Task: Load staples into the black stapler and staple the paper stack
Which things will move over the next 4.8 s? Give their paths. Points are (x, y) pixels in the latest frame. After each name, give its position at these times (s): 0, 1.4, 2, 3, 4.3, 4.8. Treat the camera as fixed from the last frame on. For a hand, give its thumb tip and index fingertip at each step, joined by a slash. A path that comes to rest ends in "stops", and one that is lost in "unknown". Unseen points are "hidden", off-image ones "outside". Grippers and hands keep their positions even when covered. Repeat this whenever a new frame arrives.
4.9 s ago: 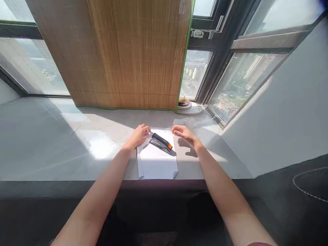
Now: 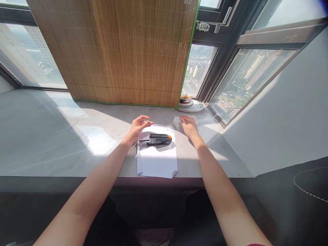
black stapler with orange end: (159, 139) (159, 139) (160, 138) (163, 132) stops
left hand: (150, 122)/(149, 120) (132, 124)/(135, 122) (149, 121)/(148, 121) (154, 133)/(155, 128) (153, 128)/(151, 127) (154, 133)/(153, 131)
right hand: (180, 118)/(177, 119) (184, 120)/(182, 120) (163, 142)/(164, 140) (167, 137)/(168, 135) stops

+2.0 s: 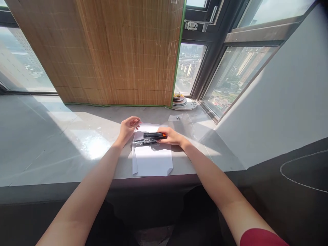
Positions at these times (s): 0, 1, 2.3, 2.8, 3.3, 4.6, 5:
black stapler with orange end: (154, 138) (158, 132) (158, 132) (158, 132) (158, 132) (158, 131) (156, 137)
left hand: (142, 121)/(141, 121) (148, 133)/(148, 128) (146, 128)/(145, 127) (147, 133)/(147, 131) (149, 134)/(146, 132) (149, 136)/(146, 132) (151, 143)/(148, 134)
right hand: (157, 141)/(158, 139) (161, 136)/(163, 135) (161, 136)/(162, 134) (160, 136)/(162, 134) (161, 137)/(162, 134) (161, 135)/(161, 133) (159, 141)/(159, 137)

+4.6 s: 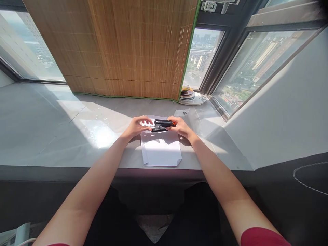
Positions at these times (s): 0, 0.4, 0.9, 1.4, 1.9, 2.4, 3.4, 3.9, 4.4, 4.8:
black stapler with orange end: (163, 125) (161, 131) (170, 119) (182, 116) (177, 120) (176, 120) (174, 121) stops
white paper stack: (160, 142) (160, 142) (160, 142) (159, 142) (152, 140) (153, 143) stops
left hand: (154, 129)/(151, 125) (156, 136)/(153, 127) (150, 118)/(150, 119) (144, 120)/(149, 121) (139, 121)/(144, 116) (154, 123)/(158, 122) (166, 135)/(169, 129) stops
right hand: (166, 129)/(167, 127) (164, 134)/(163, 131) (170, 122)/(169, 116) (184, 118)/(181, 113) (177, 121)/(172, 116) (175, 119)/(169, 114) (173, 119)/(167, 115) (171, 120)/(165, 116) stops

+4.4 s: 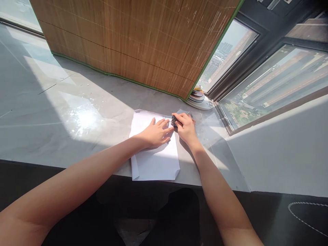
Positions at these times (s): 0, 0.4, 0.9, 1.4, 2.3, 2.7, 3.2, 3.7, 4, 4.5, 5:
black stapler with orange end: (175, 122) (175, 122) (175, 122) (181, 117) (180, 116) (162, 120) (172, 132) (188, 136) stops
white paper stack: (154, 146) (154, 146) (154, 146) (154, 146) (154, 146) (154, 146) (174, 148) (188, 147) (188, 147) (188, 147) (182, 146)
left hand: (169, 138)/(173, 131) (170, 138)/(172, 131) (169, 137)/(172, 132) (169, 137)/(171, 127) (171, 125)/(170, 115) (124, 93)/(129, 103) (122, 94)/(126, 102) (125, 97)/(127, 103) (127, 98)/(128, 103) (81, 114)/(65, 109) (78, 118)/(65, 110)
right hand: (177, 122)/(171, 116) (177, 122)/(170, 116) (176, 124)/(170, 118) (186, 120)/(182, 109) (183, 121)/(183, 117) (166, 125)/(165, 120) (177, 137)/(176, 133) (219, 135)/(217, 142) (214, 138)/(212, 142) (212, 136)/(209, 140) (180, 120)/(182, 114)

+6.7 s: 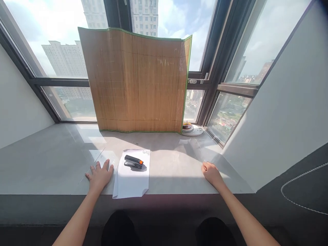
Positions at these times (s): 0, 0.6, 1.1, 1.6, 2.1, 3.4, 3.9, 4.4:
black stapler with orange end: (134, 162) (134, 162) (134, 162) (135, 160) (166, 161) (170, 162) (173, 164) (173, 164)
white paper stack: (132, 173) (132, 173) (132, 173) (133, 169) (166, 171) (170, 169) stops
left hand: (111, 166)/(107, 161) (111, 165)/(106, 161) (110, 168)/(111, 163) (136, 170)/(128, 161) (170, 170)/(158, 162) (159, 170)/(158, 163) (159, 170)/(158, 163) (149, 162)/(150, 156)
right hand: (204, 167)/(205, 171) (204, 167)/(205, 171) (204, 166)/(204, 171) (204, 167)/(204, 171) (204, 167)/(204, 171) (177, 163)/(174, 158) (183, 171)/(181, 159) (185, 169)/(181, 160)

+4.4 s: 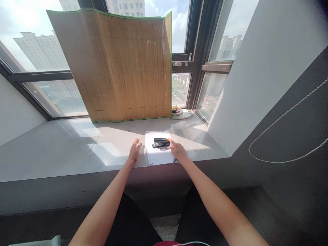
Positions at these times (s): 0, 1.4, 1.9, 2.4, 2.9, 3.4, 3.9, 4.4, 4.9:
black stapler with orange end: (161, 143) (158, 141) (148, 146) (158, 142) stops
left hand: (139, 144)/(140, 139) (140, 144)/(142, 141) (135, 146)/(138, 141) (136, 152)/(137, 156) (142, 147)/(148, 146) (149, 140)/(159, 144) (130, 152)/(127, 148) stops
right hand: (171, 146)/(168, 139) (161, 143)/(158, 139) (151, 151)/(144, 152) (160, 143)/(158, 139) (146, 155)/(144, 153) (150, 155)/(151, 155) (181, 130)/(181, 131) (180, 126)/(179, 126) (185, 141)/(185, 143)

